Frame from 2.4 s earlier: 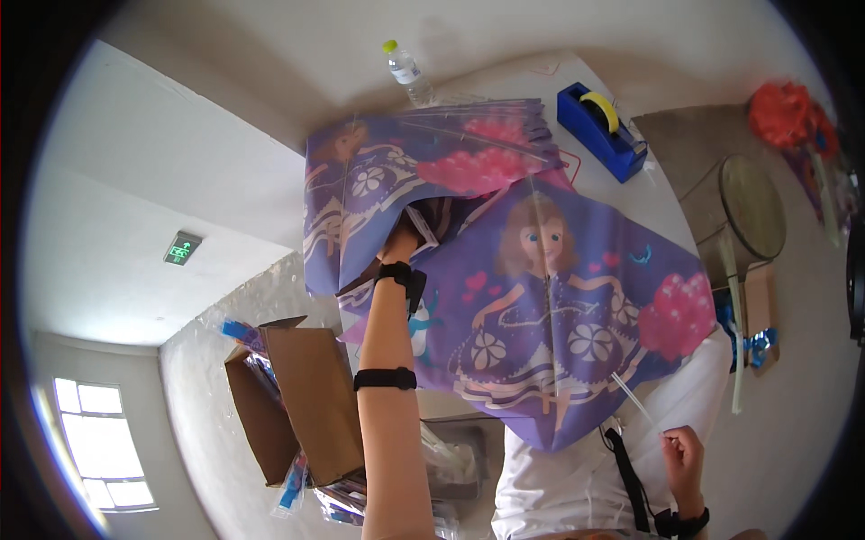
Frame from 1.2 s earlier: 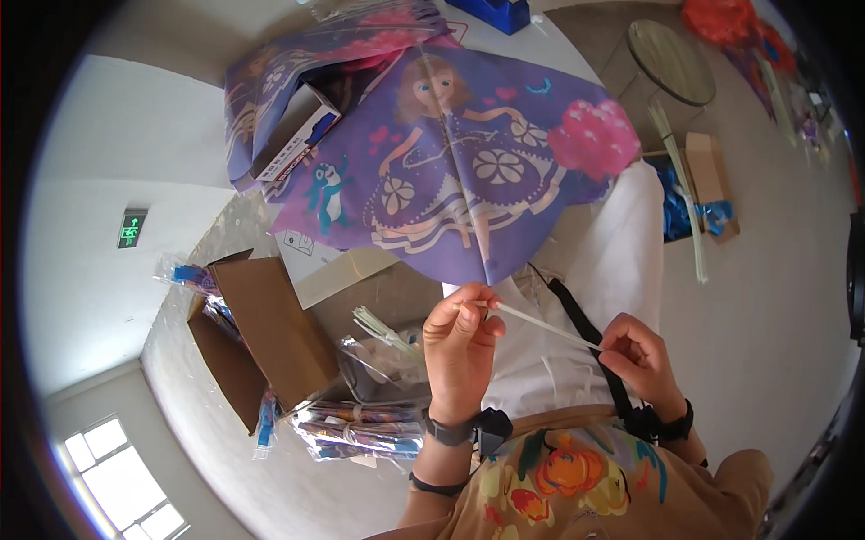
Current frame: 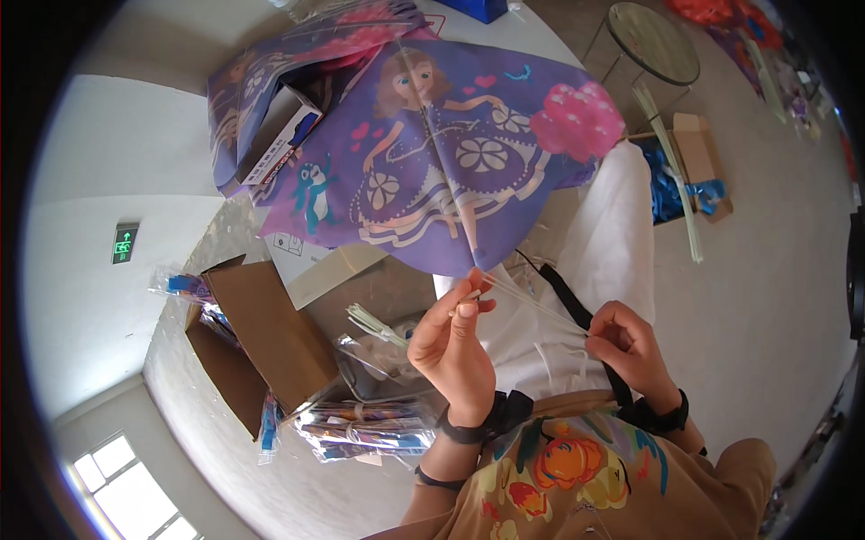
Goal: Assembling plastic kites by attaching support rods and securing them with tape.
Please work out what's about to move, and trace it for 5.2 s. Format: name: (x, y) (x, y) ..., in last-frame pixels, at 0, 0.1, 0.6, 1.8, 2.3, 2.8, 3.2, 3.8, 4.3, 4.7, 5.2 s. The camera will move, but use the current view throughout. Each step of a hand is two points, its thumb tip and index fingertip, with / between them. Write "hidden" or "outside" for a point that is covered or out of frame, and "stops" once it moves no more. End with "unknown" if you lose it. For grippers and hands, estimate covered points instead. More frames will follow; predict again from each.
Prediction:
thin white support rod: (543, 306) (544, 308) (561, 292) (560, 290) (568, 270) (568, 270) (548, 314) stops
thin white support rod: (541, 312) (542, 314) (547, 315) (548, 314) (566, 300) (565, 292) (541, 334) stops
left hand: (461, 303)/(460, 279) (467, 304)/(464, 282) (445, 296)/(447, 266) (469, 293)/(466, 273) (523, 302)/(522, 287) (490, 295)/(494, 271) (444, 293)/(452, 267) (456, 296)/(458, 282) (451, 293)/(467, 288) (452, 293)/(470, 289) (458, 299)/(470, 288)
right hand: (589, 347)/(596, 337) (590, 344)/(597, 336) (597, 332)/(602, 326) (602, 329)/(611, 329) (613, 306)/(625, 308) (620, 305)/(630, 306) (603, 330)/(612, 326) stops

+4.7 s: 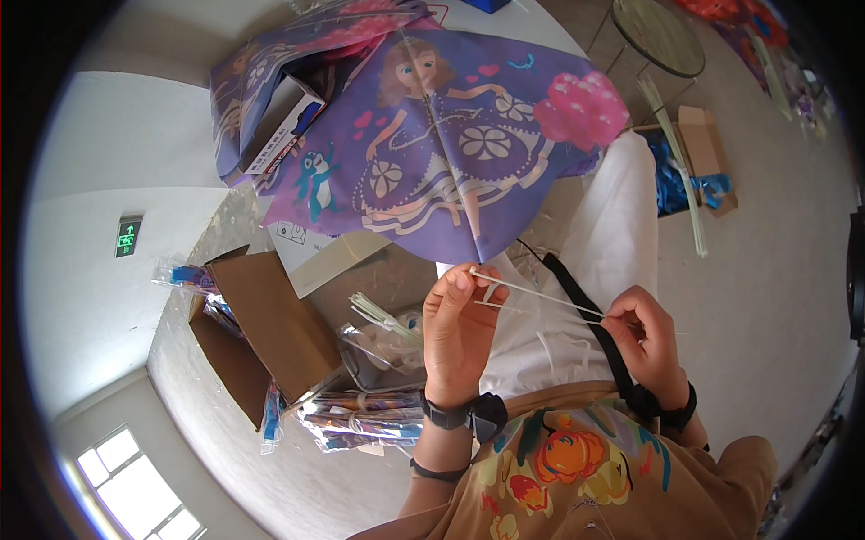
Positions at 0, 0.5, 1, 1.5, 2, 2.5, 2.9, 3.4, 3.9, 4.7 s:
purple princess kite sheet: (438, 139) (438, 139) (438, 139) (438, 139) (438, 139) (438, 139) (440, 137) (430, 142) (426, 170) (441, 148)
thin white support rod: (554, 300) (555, 300) (555, 301) (497, 184) (410, 160) (510, 73) (544, 82) (539, 90) (547, 91) (511, 72)
thin white support rod: (543, 315) (544, 314) (558, 316) (469, 110) (354, 133) (413, 58) stops
small white rod connector: (473, 270) (476, 273) (532, 297) (466, 180) (489, 127) (504, 94) (512, 76) (505, 84) (516, 84) hidden
left hand: (454, 277)/(472, 274) (460, 283)/(472, 272) (519, 300)/(523, 285) (423, 200)/(426, 188) (324, 171)/(329, 171) (432, 153)/(413, 126) (480, 110)/(452, 74) (415, 102)/(390, 82) (392, 144)/(356, 131) (413, 113)/(401, 93)
right hand: (605, 320)/(614, 318) (607, 319)/(616, 318) (604, 311)/(614, 309) (536, 193)/(549, 185) (362, 160)/(361, 148) (505, 75)/(507, 71) (559, 88)/(558, 81) (550, 92)/(547, 75) (559, 96)/(555, 74) (524, 75)/(516, 64)

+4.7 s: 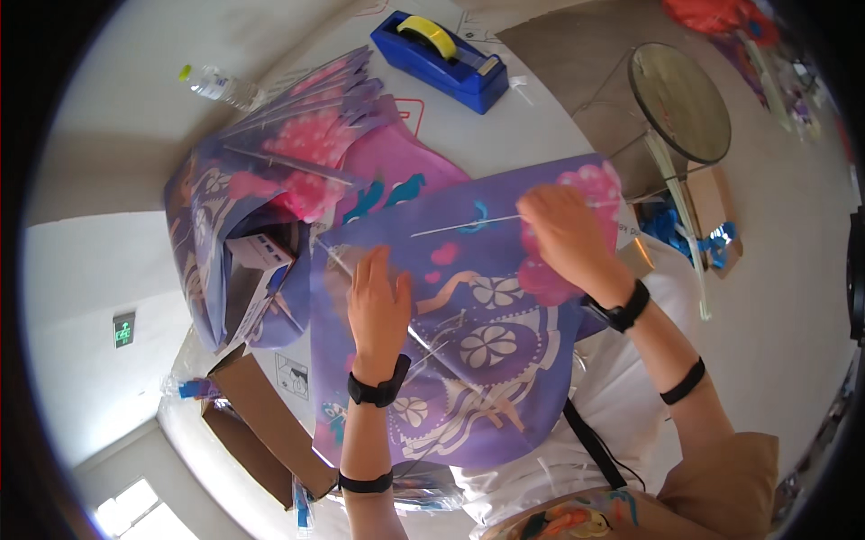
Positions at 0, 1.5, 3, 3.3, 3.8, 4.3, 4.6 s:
thin white support rod: (520, 217) (476, 186) (467, 188) (483, 177) stops
small white rod connector: hidden (432, 209) (424, 209) (438, 203) (461, 193) (473, 189) (474, 188)
left hand: (401, 277)/(382, 250) (415, 263)/(396, 222) stops
right hand: (537, 219)/(527, 205) (490, 186)/(475, 180) (455, 199)/(444, 185) (434, 211)/(434, 205) (470, 195)/(468, 186) (483, 190)/(483, 182) (486, 188)/(486, 179)

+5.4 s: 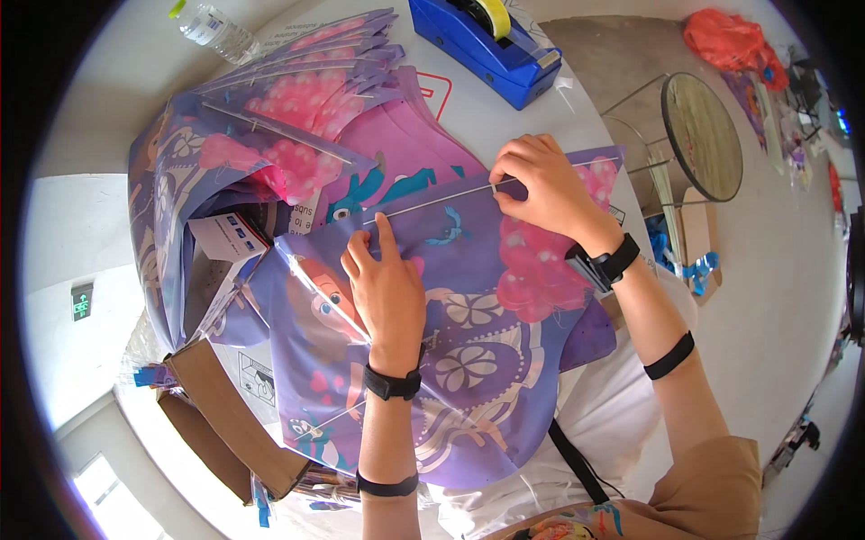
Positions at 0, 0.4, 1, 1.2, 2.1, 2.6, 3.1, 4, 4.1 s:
right hand: (505, 192)/(506, 184) (505, 194)/(504, 177) (512, 200)/(510, 172) (539, 229)/(540, 201) (554, 205)/(562, 174) (551, 206)/(558, 175) (557, 206)/(564, 174) stops

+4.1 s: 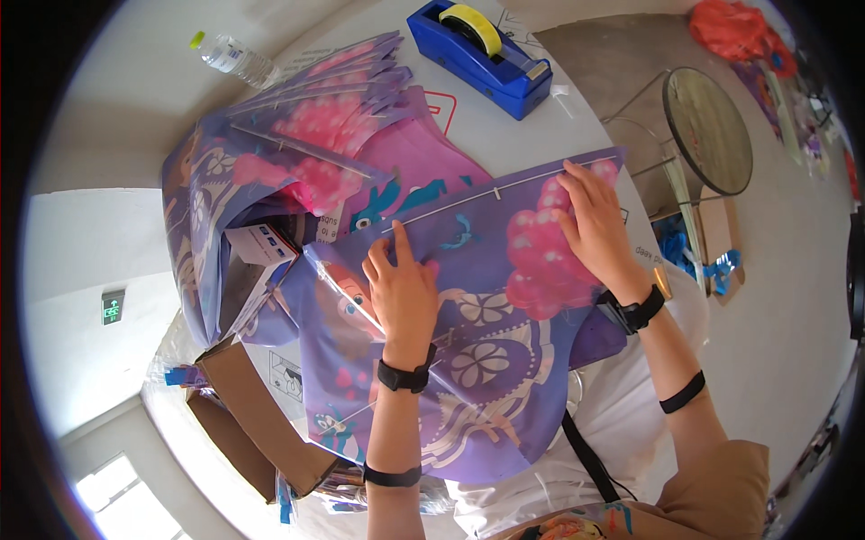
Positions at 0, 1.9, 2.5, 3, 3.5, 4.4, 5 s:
purple princess kite sheet: (437, 335) (437, 335) (437, 335) (437, 335) (437, 335) (461, 308) (450, 345)
thin white support rod: (500, 189) (513, 205) stops
clear tape strip: hidden (647, 192) (627, 194) (632, 199) (627, 216) (483, 266) (477, 321)
left hand: (423, 267)/(398, 226) (520, 260)/(527, 238) (533, 160)/(540, 147) (525, 78)/(533, 86) (532, 101)/(535, 104) (349, 282)/(346, 255) (337, 304)/(342, 275)
right hand: (563, 210)/(566, 178) (718, 268)/(713, 273) (692, 279)/(692, 284) (697, 289)/(699, 297) (704, 299)/(707, 301) (602, 287)/(608, 260) (577, 365)/(585, 348)

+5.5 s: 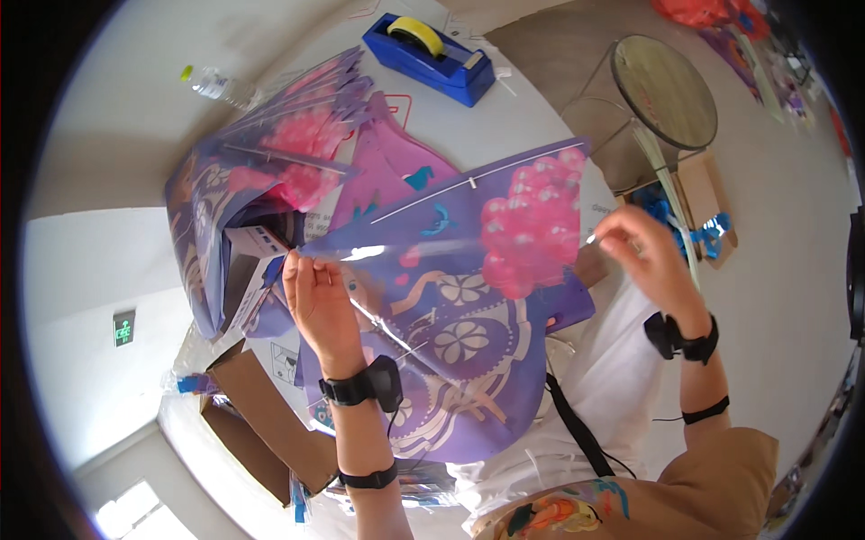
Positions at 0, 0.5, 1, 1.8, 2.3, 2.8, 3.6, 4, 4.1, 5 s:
clear tape strip: (446, 246) (470, 182) (472, 184) (473, 183) (474, 183) (474, 183) (466, 182) (473, 177) stops
left hand: (301, 269)/(294, 256) (342, 232)/(343, 230) (357, 229)/(356, 231) (367, 226)/(365, 229) (365, 228)/(364, 231) (365, 227)/(362, 231) (363, 227)/(354, 228) (479, 221)/(460, 177) (490, 224)/(463, 178) (493, 230)/(467, 179)
right hand: (606, 239)/(604, 233) (607, 138)/(609, 143) (591, 142)/(594, 131) (583, 137)/(590, 125) (579, 138)/(586, 127) (578, 139)/(585, 129) (569, 132)/(577, 119) (474, 149)/(463, 147) (485, 152)/(473, 149) (488, 176)/(488, 173)

